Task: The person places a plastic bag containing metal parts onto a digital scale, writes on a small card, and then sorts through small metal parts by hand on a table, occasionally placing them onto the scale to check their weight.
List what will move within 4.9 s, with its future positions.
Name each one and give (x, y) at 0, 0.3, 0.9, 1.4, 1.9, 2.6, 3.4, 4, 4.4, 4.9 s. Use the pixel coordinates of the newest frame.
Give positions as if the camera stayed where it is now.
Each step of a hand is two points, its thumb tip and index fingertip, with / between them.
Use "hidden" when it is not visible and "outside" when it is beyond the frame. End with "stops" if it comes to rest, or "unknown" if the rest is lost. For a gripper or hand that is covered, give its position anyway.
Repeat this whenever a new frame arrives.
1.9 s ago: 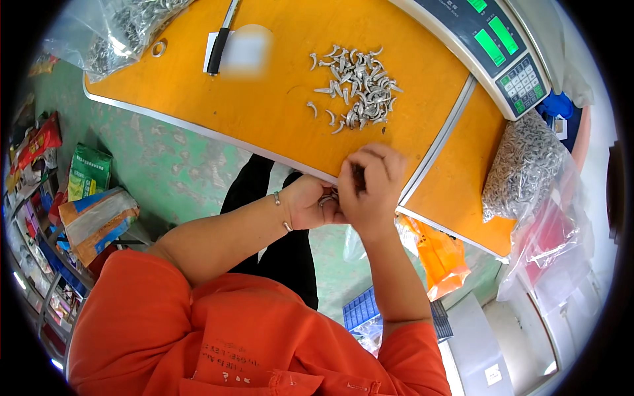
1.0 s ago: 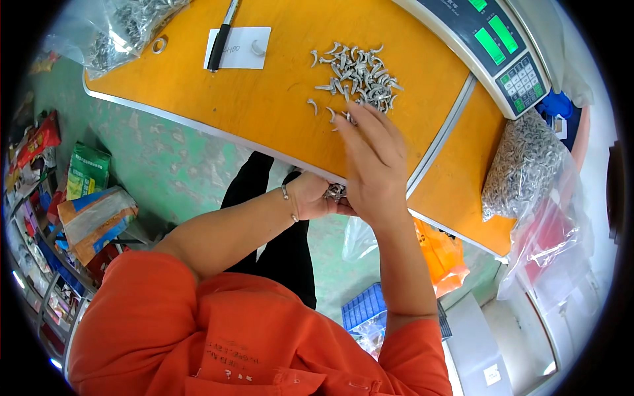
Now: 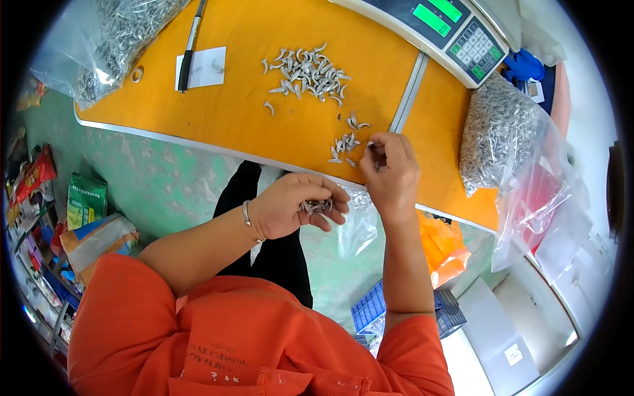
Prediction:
handful of curved metal parts: (316, 206) (318, 173) (313, 169) (314, 179) (323, 182) (309, 189) (309, 192) (306, 189) stops
left hand: (325, 185)/(343, 194) (324, 143)/(343, 154) (322, 137)/(337, 152) (323, 151)/(333, 168) (331, 151)/(347, 165) (317, 160)/(330, 176) (316, 165)/(333, 179) (314, 161)/(332, 173) unknown
right hand: (372, 147)/(377, 140) (353, 162)/(353, 148) (358, 155)/(354, 142) (372, 142)/(376, 135) (369, 168)/(362, 159) (347, 168)/(352, 159) (351, 149)/(355, 140) (346, 147)/(349, 131) (371, 144)/(375, 138) (360, 116)/(361, 111)

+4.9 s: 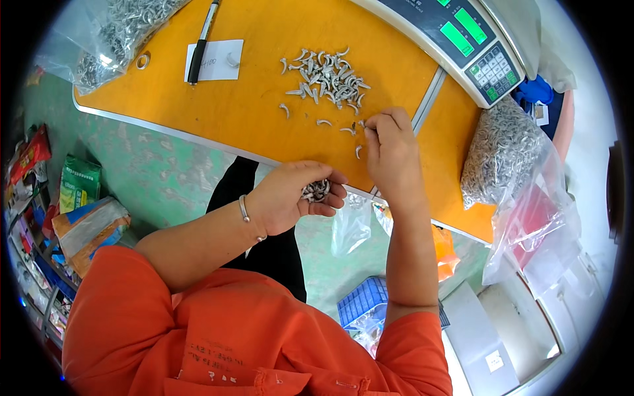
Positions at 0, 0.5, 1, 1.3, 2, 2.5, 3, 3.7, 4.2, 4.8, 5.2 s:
handful of curved metal parts: (315, 190) (322, 183) (315, 180) (299, 181) (304, 167) (298, 170) stops
left hand: (325, 162)/(341, 177) (326, 151)/(345, 163) (317, 147)/(334, 160) (304, 150)/(322, 165) (308, 138)/(327, 150) (305, 140)/(317, 154) stops
right hand: (374, 126)/(376, 121) (363, 169)/(366, 158) (349, 140)/(349, 130) (335, 134)/(332, 121) (365, 129)/(368, 117) (367, 113)/(361, 96) (347, 127)/(349, 115) (383, 120)/(386, 113) (371, 120)/(374, 112) (346, 124)/(349, 116) (340, 106)/(344, 101)

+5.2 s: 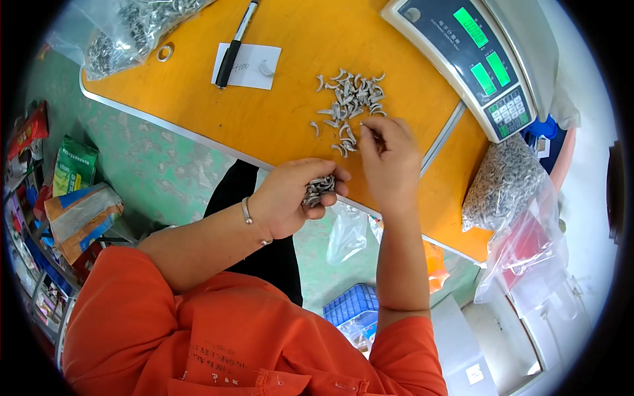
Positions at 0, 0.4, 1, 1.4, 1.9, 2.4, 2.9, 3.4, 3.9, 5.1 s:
handful of curved metal parts: (318, 190) (321, 187) (316, 197) (305, 216) (310, 203) (313, 178) (477, 21) hidden hidden hidden
left hand: (326, 158)/(341, 173) (327, 154)/(343, 168) (325, 167)/(337, 181) (319, 191)/(331, 205) (318, 175)/(334, 187) (322, 145)/(335, 156) outside/(504, 13) (542, 25)/(533, 18) unknown
right hand: (366, 129)/(370, 124) (359, 147)/(362, 138) (370, 145)/(370, 130) (346, 158)/(352, 140) (361, 152)/(368, 143) (381, 139)/(383, 126) (382, 125)/(383, 118) (548, 52)/(547, 49) (398, 161)/(407, 152) (412, 155)/(415, 144)

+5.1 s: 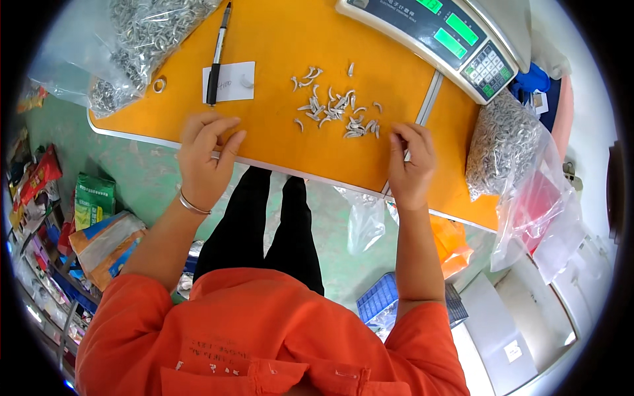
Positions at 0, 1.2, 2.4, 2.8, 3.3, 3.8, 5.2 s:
left hand: (238, 128)/(236, 119) (332, 145)/(353, 152) (332, 144)/(353, 154) (331, 149)/(350, 156) (328, 152)/(347, 160) (327, 146)/(345, 152) outside
right hand: (400, 133)/(400, 121) (355, 168)/(354, 160) (382, 158)/(388, 148) (381, 138)/(377, 129) (366, 144)/(368, 134) (366, 129)/(370, 119) (402, 248)/(406, 245)

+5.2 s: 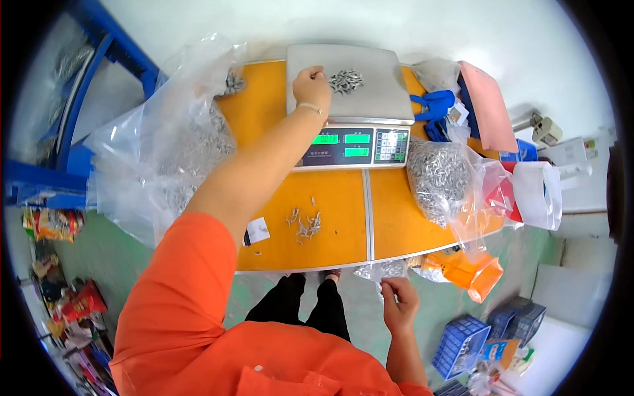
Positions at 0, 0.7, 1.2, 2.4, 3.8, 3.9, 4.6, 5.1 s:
pile of curved metal parts: (306, 224) (306, 224) (306, 224) (306, 224) (306, 218) (306, 212) (369, 225) (377, 219)
left hand: (324, 74)/(326, 70) (305, 231)/(306, 221) (309, 251)/(314, 242) (308, 251)/(314, 241) (295, 287)/(297, 283) (296, 281)/(298, 277) (328, 233)/(327, 228) (336, 233)/(333, 231)
right hand: (387, 284)/(387, 280) (399, 203)/(409, 189) (395, 163)/(405, 148) (392, 175)/(396, 157) (296, 226)/(296, 214) (298, 216)/(298, 212) (374, 205)/(368, 210) (377, 202)/(377, 205)

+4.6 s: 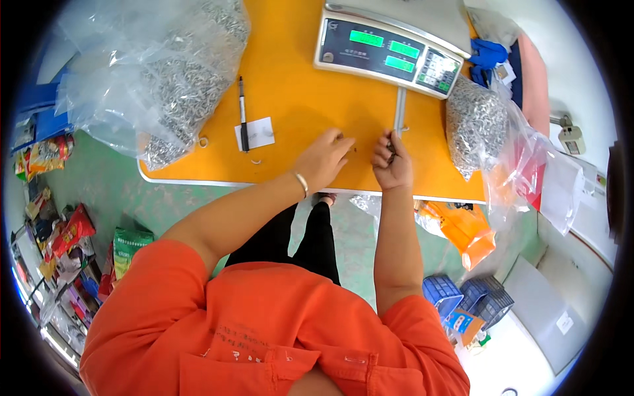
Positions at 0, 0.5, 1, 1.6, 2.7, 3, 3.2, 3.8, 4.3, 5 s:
pile of curved metal parts: (390, 151) (396, 146) (396, 184) (447, 151) (469, 152) (488, 161) (503, 169) (507, 162) hidden hidden
left hand: (340, 151)/(341, 144) (351, 152)/(349, 149) (388, 150)/(389, 150) (464, 133)/(467, 124) outside outside (331, 25)/(333, 23) (261, 136)/(263, 128) (238, 182)/(240, 174) (220, 196)/(223, 190)
right hand: (399, 130)/(391, 133) (400, 128)/(399, 131) (408, 166)/(400, 159) (463, 124)/(444, 111) (481, 135)/(472, 123) (519, 149)/(500, 126) (533, 157)/(519, 127) (528, 157)/(520, 149) (535, 77)/(538, 63) outside

